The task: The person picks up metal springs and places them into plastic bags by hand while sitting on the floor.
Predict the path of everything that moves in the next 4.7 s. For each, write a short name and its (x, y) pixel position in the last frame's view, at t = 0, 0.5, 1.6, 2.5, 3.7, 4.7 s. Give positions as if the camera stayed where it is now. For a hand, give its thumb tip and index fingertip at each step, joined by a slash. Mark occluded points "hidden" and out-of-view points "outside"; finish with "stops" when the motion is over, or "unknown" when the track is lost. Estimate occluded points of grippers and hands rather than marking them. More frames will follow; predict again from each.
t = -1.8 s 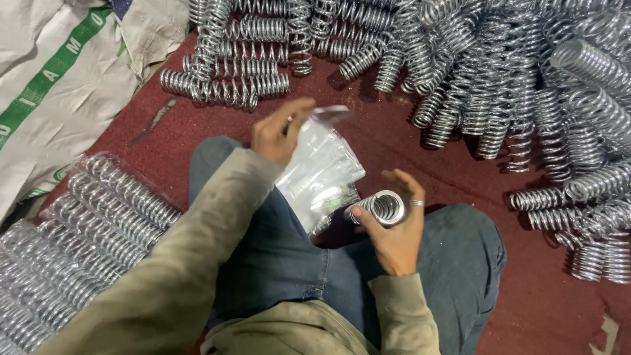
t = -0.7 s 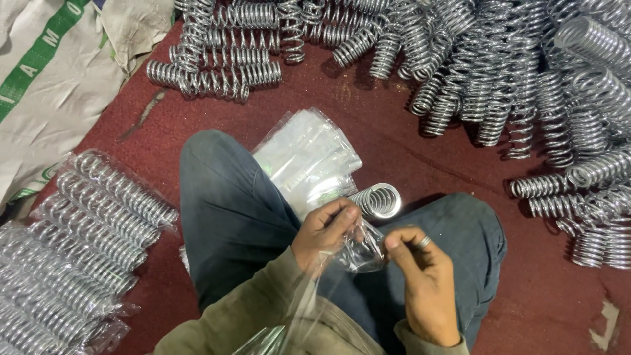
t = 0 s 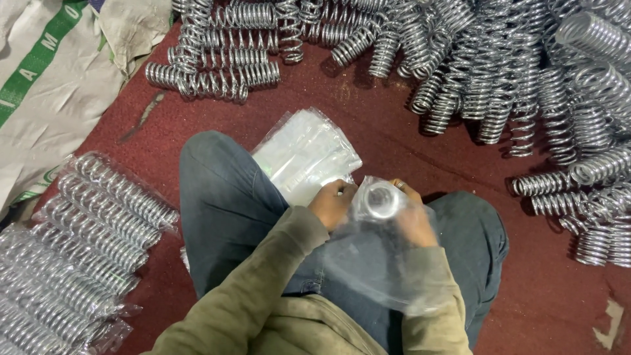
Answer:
chrome coil spring: (375, 200) (372, 200) (362, 224) (272, 196) (68, 236) (68, 236)
chrome coil spring: (240, 77) (240, 77) (240, 77) (240, 77) (242, 94) (365, 182)
clear plastic bag: (385, 242) (378, 187) (363, 223) (276, 192) (68, 236) (68, 236)
left hand: (355, 187)/(354, 194) (345, 191)/(339, 197) (383, 227)/(387, 189) (302, 215)/(291, 186) (245, 111)/(242, 80) (271, 125)/(265, 121)
right hand: (386, 193)/(382, 195) (374, 192)/(377, 175) (382, 214)/(374, 212) (295, 277)/(303, 207) (344, 266)/(340, 240) (343, 190)/(352, 172)

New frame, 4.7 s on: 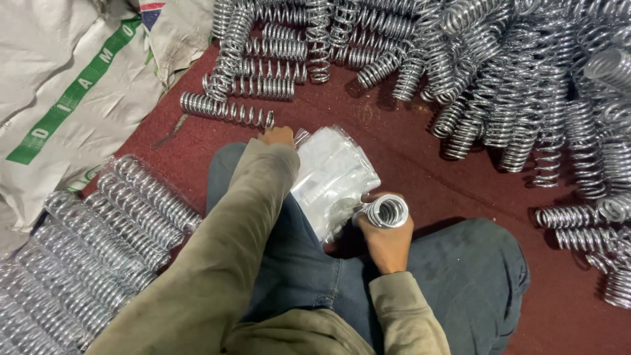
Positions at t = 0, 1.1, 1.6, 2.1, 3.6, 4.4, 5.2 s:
chrome coil spring: (382, 212) (383, 225) (383, 225) (383, 225) (385, 224) (372, 236) (383, 269)
clear plastic bag: (308, 163) (355, 328) (343, 325) (328, 300) (386, 214) (373, 230) (384, 269)
left hand: (291, 145)/(286, 140) (397, 287)/(396, 276) (376, 268)/(383, 269) (358, 224)/(359, 251) (354, 215)/(349, 220) (379, 278)/(372, 218) (400, 319)/(370, 242)
right hand: (359, 218)/(369, 201) (411, 281)/(412, 287) (401, 282)/(400, 292) (399, 272)/(393, 272) (388, 233)/(390, 222) (396, 244)/(393, 232) (415, 286)/(398, 252)

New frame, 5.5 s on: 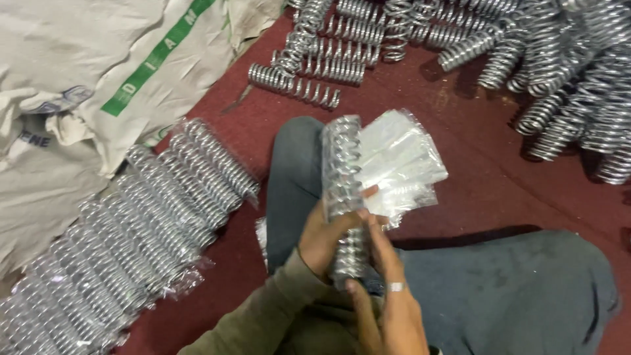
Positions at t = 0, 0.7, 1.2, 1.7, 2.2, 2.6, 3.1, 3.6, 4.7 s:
chrome coil spring: (345, 202) (178, 185) (195, 172) stops
chrome coil spring: (294, 86) (294, 86) (294, 86) (298, 83) (441, 169) (447, 194) (457, 207) stops
clear plastic bag: (345, 199) (178, 185) (195, 172) stops
clear plastic bag: hidden hidden hidden hidden hidden (364, 142) (418, 189) (330, 284) (407, 252)
left hand: (365, 211)/(375, 189) (176, 157)/(140, 143) (280, 112)/(265, 104) (329, 89)/(300, 90) (402, 102)/(405, 127) (349, 121)/(347, 120) (445, 170)/(450, 161) (455, 266)/(458, 250) (452, 187)/(446, 197)
right hand: (352, 283)/(377, 223) (399, 276)/(409, 245) (382, 281)/(382, 253) (393, 288)/(387, 259) (409, 167)/(436, 147) (417, 180)/(431, 176) (442, 180)/(472, 158) (469, 260)/(461, 263) (478, 186)/(465, 204)

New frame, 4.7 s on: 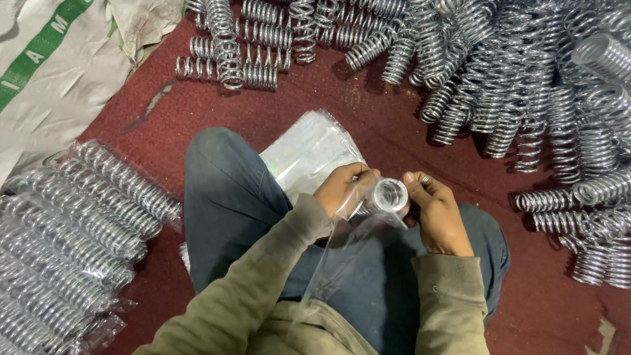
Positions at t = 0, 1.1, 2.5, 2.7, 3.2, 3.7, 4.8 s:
chrome coil spring: (381, 198) (376, 208) (379, 226) (288, 195) (104, 180) (116, 169) (116, 169)
chrome coil spring: (224, 42) (224, 42) (224, 42) (224, 42) (224, 42) (224, 41) (410, 155)
clear plastic bag: (350, 247) (397, 197) (382, 226) (297, 195) (102, 180) (116, 169) (116, 169)
left hand: (382, 176)/(380, 187) (359, 218)/(366, 190) (353, 239)/(342, 213) (286, 208)/(302, 187) (138, 196)/(111, 160) (238, 87)/(232, 64) (279, 108)/(275, 112)
right hand: (405, 173)/(396, 191) (367, 231)/(369, 207) (416, 230)/(397, 216) (335, 249)/(317, 217) (329, 287)/(324, 259) (334, 269)/(329, 247) (380, 166)/(402, 138)

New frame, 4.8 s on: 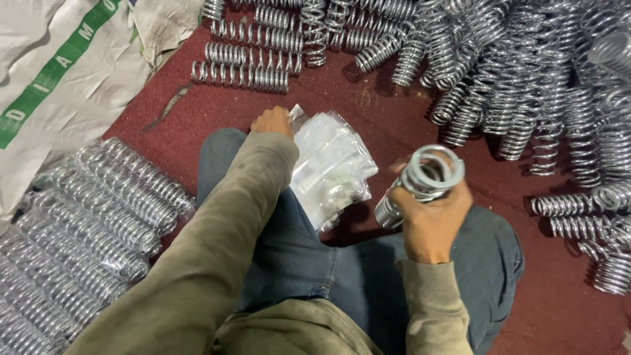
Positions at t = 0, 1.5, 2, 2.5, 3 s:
chrome coil spring: (419, 187) (396, 188) stops
clear plastic bag: (301, 143) (392, 303) (389, 310) (329, 273) (418, 218)
left hand: (289, 122)/(285, 125) (378, 250)/(372, 256) (401, 264)/(402, 258) (370, 195)/(374, 216) (399, 167)/(402, 176)
right hand: (389, 190)/(412, 163) (422, 240)/(419, 254) (409, 247)/(411, 253) (397, 234)/(393, 238) (428, 175)/(418, 182)

